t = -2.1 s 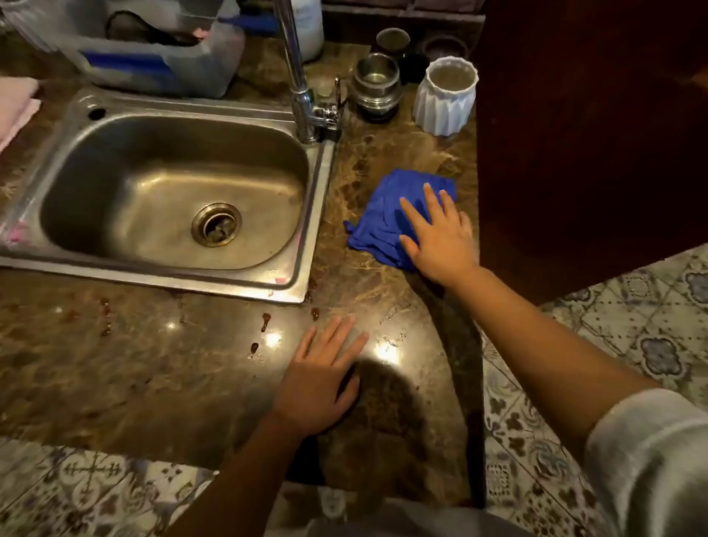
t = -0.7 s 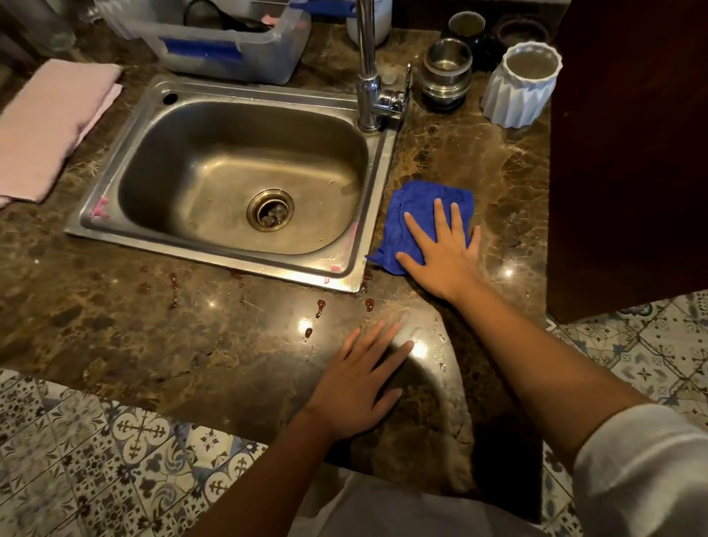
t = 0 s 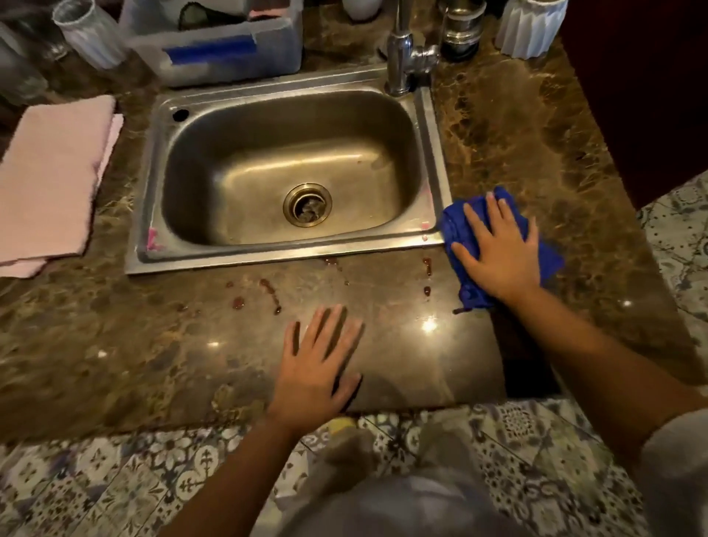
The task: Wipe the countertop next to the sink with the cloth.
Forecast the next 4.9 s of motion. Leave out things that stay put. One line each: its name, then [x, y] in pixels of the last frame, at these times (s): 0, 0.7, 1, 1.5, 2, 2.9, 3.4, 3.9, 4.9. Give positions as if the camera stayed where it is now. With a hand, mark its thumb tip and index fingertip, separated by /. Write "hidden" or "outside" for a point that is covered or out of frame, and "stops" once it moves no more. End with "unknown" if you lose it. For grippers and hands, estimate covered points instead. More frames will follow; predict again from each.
blue cloth: [496, 248] [434, 326] [436, 306] [305, 312] [263, 315] [154, 331] [167, 297] [256, 310] [151, 224]
left hand: [358, 368]/[356, 322] [352, 373]/[351, 319] [263, 370]/[249, 323] [261, 374]/[243, 327] [287, 322]/[265, 271] [165, 332]/[149, 312] [198, 280]/[149, 274] [271, 324]/[279, 291] [171, 231]/[163, 194]
right hand: [455, 244]/[468, 204] [402, 328]/[397, 283] [405, 285]/[442, 261] [269, 313]/[277, 271] [287, 285]/[287, 247] [291, 304]/[310, 261] [297, 304]/[314, 263] [306, 301]/[317, 265] [257, 258]/[273, 231]

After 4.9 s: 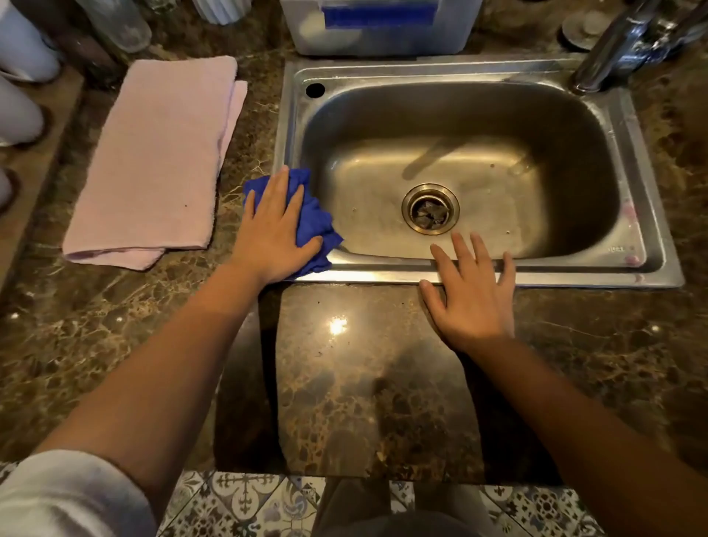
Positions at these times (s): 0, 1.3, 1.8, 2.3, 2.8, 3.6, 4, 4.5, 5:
blue cloth: [291, 221] [310, 281] [467, 282] [544, 290] [560, 292] [644, 162] [661, 205] [646, 293] [602, 299]
left hand: [321, 234]/[301, 186] [336, 287]/[320, 261] [499, 297]/[479, 273] [536, 266]/[521, 224] [449, 231]/[421, 202] [443, 231]/[421, 202] [447, 231]/[421, 207] [447, 232]/[424, 198] [446, 234]/[425, 201]
right hand: [426, 279]/[435, 245] [429, 280]/[440, 260] [525, 264]/[528, 223] [582, 256]/[577, 222] [531, 283]/[521, 265] [593, 163]/[596, 130] [624, 202]/[604, 189] [597, 292]/[603, 266] [589, 288]/[618, 267]

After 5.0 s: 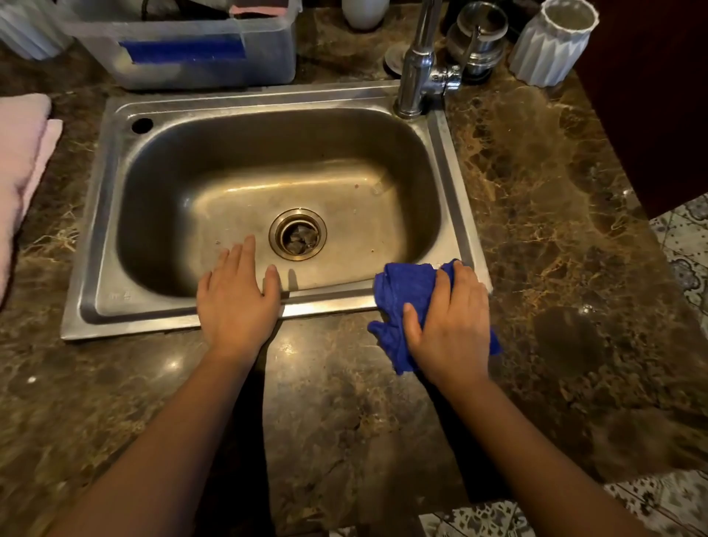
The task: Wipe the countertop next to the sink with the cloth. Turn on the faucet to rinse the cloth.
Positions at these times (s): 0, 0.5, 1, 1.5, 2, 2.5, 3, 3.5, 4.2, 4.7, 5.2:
blue cloth: [426, 313] [307, 329] [333, 315] [342, 285] [321, 249] [322, 249] [324, 247] [323, 235] [293, 137] [296, 145] [294, 150]
left hand: [271, 266]/[250, 234] [236, 260]/[235, 236] [330, 300]/[322, 257] [350, 265]/[334, 265] [323, 238]/[305, 230] [323, 244]/[303, 230] [324, 235]/[303, 229] [322, 228]/[307, 212] [270, 130]/[258, 98] [280, 124]/[289, 125] [284, 97]/[297, 106]
right hand: [410, 305]/[441, 280] [289, 313]/[306, 292] [346, 298]/[345, 270] [444, 174]/[439, 156] [465, 36]/[474, 14] [480, 34]/[465, 55] [480, 40]/[467, 62] [324, 207]/[313, 212] [322, 140]/[335, 109] [303, 112]/[305, 93] [292, 90]/[283, 107]

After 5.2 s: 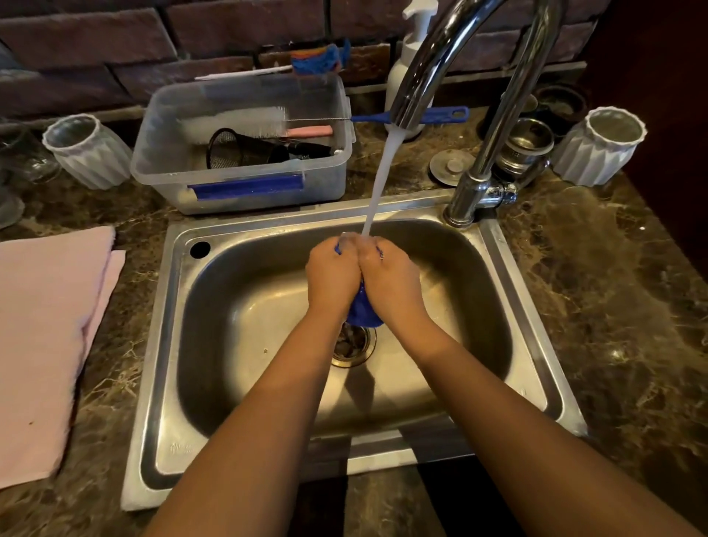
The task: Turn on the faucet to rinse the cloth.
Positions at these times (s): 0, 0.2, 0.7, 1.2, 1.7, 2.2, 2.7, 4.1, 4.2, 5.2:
blue cloth: [361, 286] [366, 285] [369, 255] [366, 279] [366, 256] [364, 287] [369, 273] [353, 294] [349, 290] [359, 277]
left hand: [349, 233]/[362, 242] [347, 250]/[355, 256] [355, 241]/[359, 227] [357, 258]/[350, 249] [353, 233]/[364, 238] [352, 268]/[355, 265] [369, 251]/[371, 248] [338, 245]/[356, 261] [325, 241]/[344, 256] [361, 250]/[368, 255]
right hand: [362, 233]/[350, 245] [365, 273]/[370, 246] [357, 235]/[371, 224] [377, 264]/[383, 244] [370, 222]/[352, 233] [372, 270]/[374, 256] [379, 234]/[363, 240] [354, 261]/[350, 254] [351, 275]/[355, 256] [351, 255]/[353, 251]

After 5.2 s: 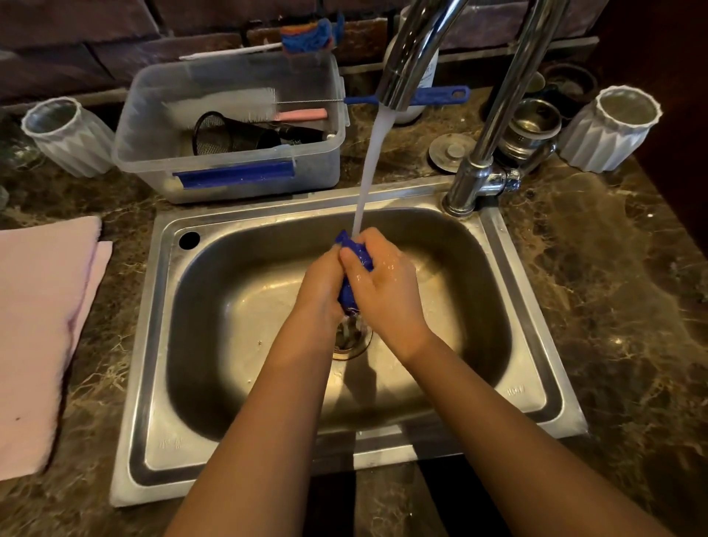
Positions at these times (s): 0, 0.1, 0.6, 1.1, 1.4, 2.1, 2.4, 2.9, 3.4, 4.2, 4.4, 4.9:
blue cloth: [352, 270] [352, 267] [371, 269] [350, 274] [365, 266] [354, 254] [358, 262] [368, 268] [357, 249] [373, 270] [355, 249] [354, 268]
left hand: [355, 241]/[363, 246] [340, 243]/[343, 236] [391, 284]/[382, 248] [322, 241]/[345, 259] [334, 232]/[368, 258] [369, 230]/[362, 237] [351, 226]/[362, 245] [367, 263]/[366, 236] [355, 213]/[359, 225] [384, 241]/[379, 240] [360, 215]/[361, 225] [330, 243]/[340, 249]
right hand: [342, 247]/[345, 243] [344, 265]/[355, 229] [376, 233]/[378, 237] [347, 291]/[361, 231] [367, 272]/[371, 237] [362, 224]/[350, 222] [368, 233]/[364, 244] [392, 233]/[381, 242] [368, 221]/[351, 223] [381, 232]/[366, 241] [354, 230]/[349, 231] [368, 253]/[376, 236]

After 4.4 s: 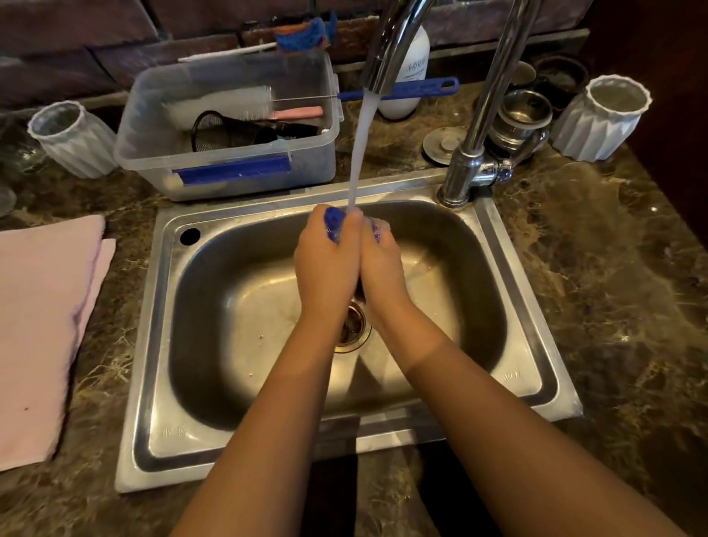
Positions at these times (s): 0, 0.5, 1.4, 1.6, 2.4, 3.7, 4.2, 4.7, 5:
blue cloth: [350, 238] [349, 258] [348, 255] [357, 264] [342, 235] [351, 245] [361, 263] [363, 262] [353, 267]
left hand: [353, 204]/[355, 214] [325, 234]/[336, 241] [325, 218]/[348, 231] [337, 229]/[352, 240] [346, 200]/[341, 198] [338, 203]/[352, 206] [352, 264]/[349, 242] [340, 264]/[341, 248] [337, 262]/[336, 248]
right hand: [348, 220]/[344, 221] [362, 242]/[370, 224] [351, 202]/[342, 231] [350, 234]/[363, 223] [353, 197]/[337, 207] [358, 198]/[342, 203] [360, 242]/[375, 236] [391, 238]/[389, 232] [511, 169]/[542, 143]

